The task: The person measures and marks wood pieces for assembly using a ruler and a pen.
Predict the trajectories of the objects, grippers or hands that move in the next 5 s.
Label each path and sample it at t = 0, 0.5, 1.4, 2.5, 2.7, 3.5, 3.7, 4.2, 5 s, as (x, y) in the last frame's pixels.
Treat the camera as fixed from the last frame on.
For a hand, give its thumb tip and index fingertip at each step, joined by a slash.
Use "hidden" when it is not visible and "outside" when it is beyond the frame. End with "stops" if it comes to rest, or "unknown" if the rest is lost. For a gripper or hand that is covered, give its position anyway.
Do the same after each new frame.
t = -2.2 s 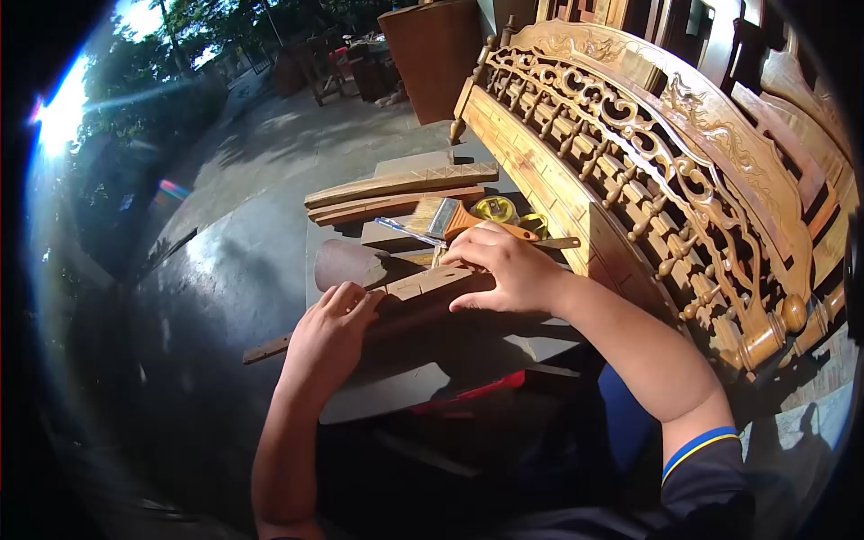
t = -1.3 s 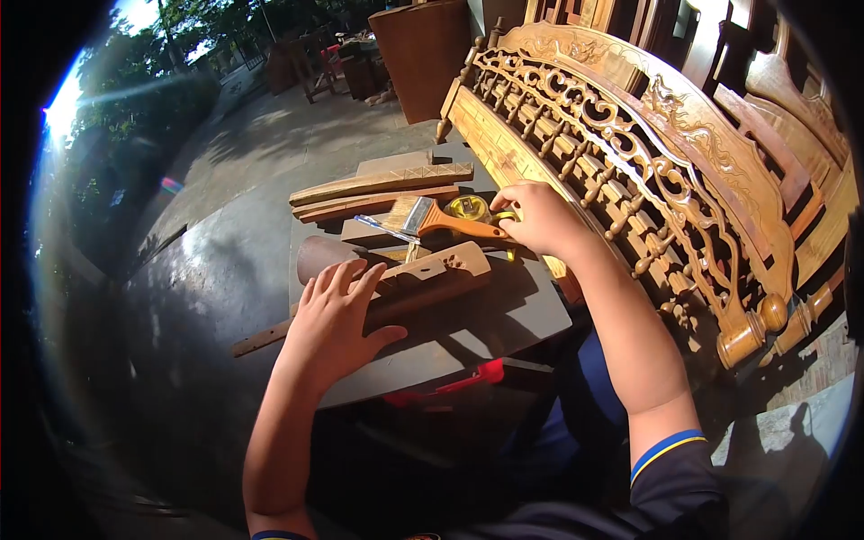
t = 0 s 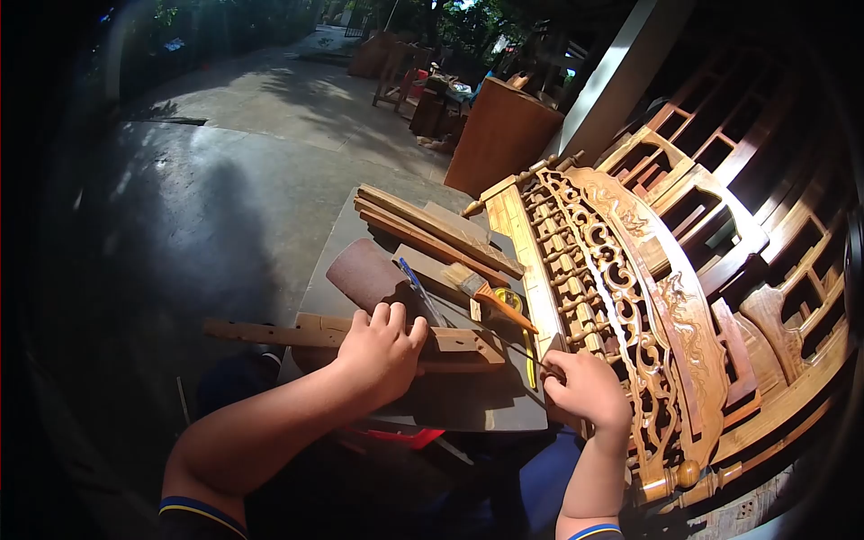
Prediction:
long flat metal file: (553, 348) (459, 301) (441, 333) (453, 354) (435, 315) (434, 314) (447, 343) (440, 328) (436, 315)
left hand: (416, 370)/(413, 320) (427, 354)/(412, 307) (417, 338)/(413, 319) (412, 334)/(399, 316) (415, 336)/(402, 317) (422, 341)/(408, 320) (419, 344)/(402, 324) (420, 343)/(405, 322) (425, 341)/(409, 317)
right hand: (553, 381)/(551, 375) (495, 384)/(504, 336) (464, 414)/(467, 349) (483, 427)/(474, 372) (460, 389)/(455, 326) (455, 382)/(453, 330) (470, 406)/(463, 351) (463, 400)/(460, 343) (463, 391)/(459, 329)

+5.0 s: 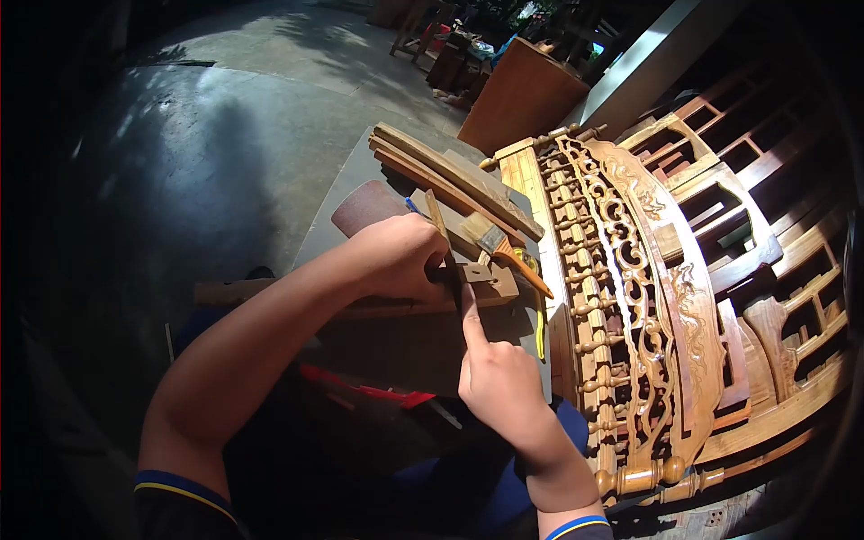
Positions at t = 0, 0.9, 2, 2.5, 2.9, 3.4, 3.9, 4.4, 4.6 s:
long flat metal file: (452, 270) (458, 274) (454, 271) (466, 298) (459, 281) (457, 279) (470, 308) (459, 278) (466, 299)
long wooden slat with drilled holes: (354, 279) (361, 281) (371, 279) (374, 281) (378, 280) (386, 280) (385, 277) (387, 274) (380, 277)
left hand: (437, 297)/(421, 269) (438, 297)/(421, 269) (433, 288)/(418, 266) (430, 285)/(425, 264) (434, 286)/(421, 263) (429, 283)/(418, 265) (431, 279)/(423, 262) (439, 280)/(427, 258) (427, 275)/(417, 258)
right hand: (473, 357)/(477, 288) (475, 368)/(480, 299) (472, 365)/(475, 293) (486, 372)/(484, 313) (477, 358)/(476, 295) (476, 363)/(473, 298) (491, 388)/(484, 319) (478, 355)/(475, 294) (484, 377)/(481, 311)

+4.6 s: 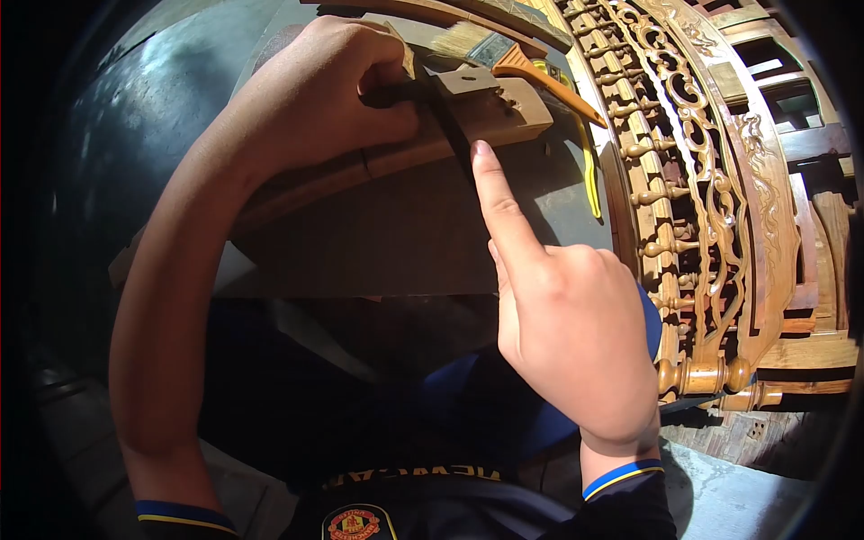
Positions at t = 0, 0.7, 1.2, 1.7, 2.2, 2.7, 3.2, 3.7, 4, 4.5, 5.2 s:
long flat metal file: (452, 132) (494, 168) (456, 118) (498, 159) (461, 116) (501, 163) (455, 109) (489, 157) (485, 153) (450, 101) (453, 103)
long wooden slat with drilled holes: (308, 138) (314, 141) (327, 132) (319, 136) (328, 131) (316, 139) (320, 134) (313, 141) (314, 137) stops
left hand: (384, 112)/(361, 91) (404, 118)/(382, 93) (409, 115)/(387, 90) (399, 111)/(374, 86) (410, 116)/(385, 90) (409, 112)/(380, 84) (412, 115)/(387, 87) stops
right hand: (508, 264)/(483, 148) (548, 289)/(523, 188) (506, 236)/(476, 144) (558, 290)/(534, 190) (517, 234)/(490, 139) (566, 293)/(535, 191) (496, 211)/(476, 120) (549, 285)/(525, 183) (539, 283)/(513, 184) (504, 237)/(488, 121) (504, 236)/(493, 123)

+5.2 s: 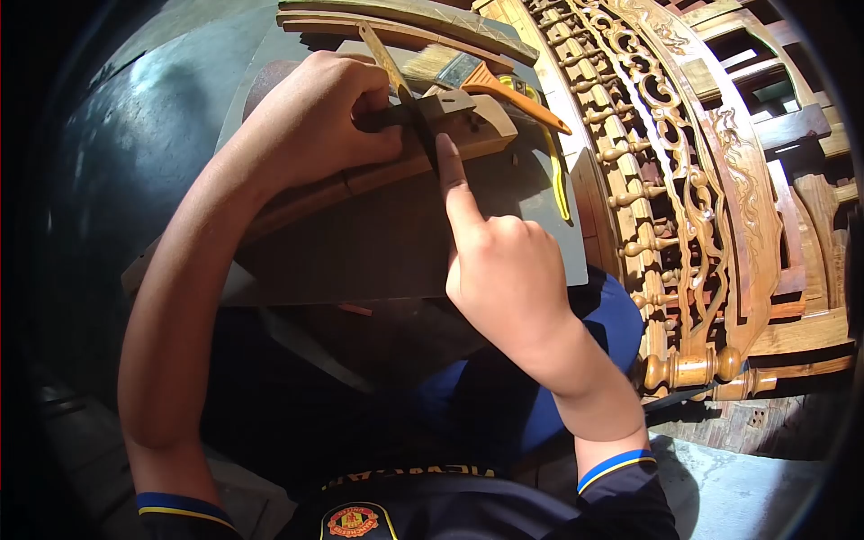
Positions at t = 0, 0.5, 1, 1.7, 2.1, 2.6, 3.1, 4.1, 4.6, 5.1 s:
long flat metal file: (420, 124) (436, 155) (423, 126) (428, 115) (423, 110) (461, 153) (422, 128) (429, 142) (443, 164) (446, 159)
long wooden slat with drilled holes: (304, 157) (297, 152) (303, 146) (338, 130) (337, 128) (324, 137) (313, 148) (300, 162) (305, 161) (321, 153)
right hand: (472, 241)/(455, 140) (502, 297)/(475, 184) (483, 255)/(465, 149) (481, 258)/(472, 151) (475, 252)/(464, 150) (526, 304)/(506, 188) (479, 248)/(456, 156) (472, 244)/(454, 162) (485, 262)/(466, 176) (494, 252)/(468, 172)

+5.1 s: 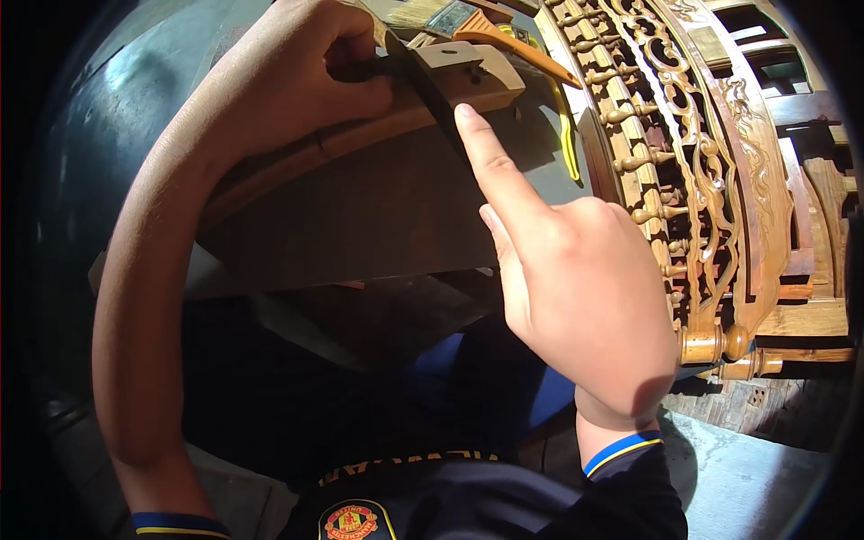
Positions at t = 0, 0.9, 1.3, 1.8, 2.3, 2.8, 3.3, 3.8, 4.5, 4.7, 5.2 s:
long flat metal file: (437, 108) (432, 104) (435, 104) (465, 136) (450, 125) (455, 140) (455, 149) (475, 151) (437, 119) (450, 145) (421, 87)
long wooden slat with drilled holes: (286, 113) (286, 113) (286, 112) (272, 119) (267, 124) (265, 123) (255, 149) (255, 145) (261, 131) stops
left hand: (371, 92)/(350, 72) (373, 90)/(349, 70) (372, 94)/(349, 74) (371, 92)/(343, 70) (371, 89)/(346, 67) (372, 97)/(338, 74) (385, 106)/(347, 79) (384, 107)/(349, 76) (363, 96)/(334, 73) (366, 98)/(337, 75) (371, 91)/(341, 68)
right hand: (500, 221)/(466, 123) (486, 222)/(452, 124) (502, 224)/(472, 126) (536, 277)/(508, 171) (498, 228)/(514, 229) (514, 266)/(535, 272) (528, 301)/(514, 230) (544, 297)/(552, 256) (498, 250)/(511, 232) (502, 289)/(513, 260) (480, 211)/(488, 173)

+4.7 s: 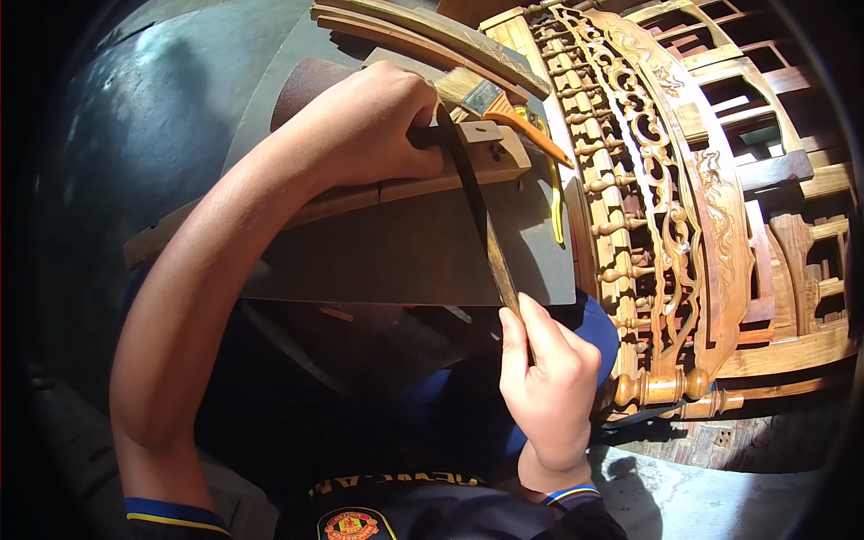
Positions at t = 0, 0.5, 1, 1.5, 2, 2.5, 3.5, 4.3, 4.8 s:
long flat metal file: (479, 209) (464, 162) (465, 161) (478, 204) (471, 188) (467, 164) (481, 203) (459, 153) (459, 157)
long wooden slat with drilled holes: (324, 162) (323, 161) (323, 162) (328, 160) (338, 155) (343, 157) (325, 164) (335, 159) (339, 158)
right hand: (505, 319)/(515, 297) (494, 261)/(502, 233) (508, 264)/(512, 236) (510, 323)/(520, 291) (501, 302)/(509, 274) (491, 247)/(498, 218) (506, 284)/(515, 259) (488, 241)/(495, 213) (488, 255)/(493, 222)

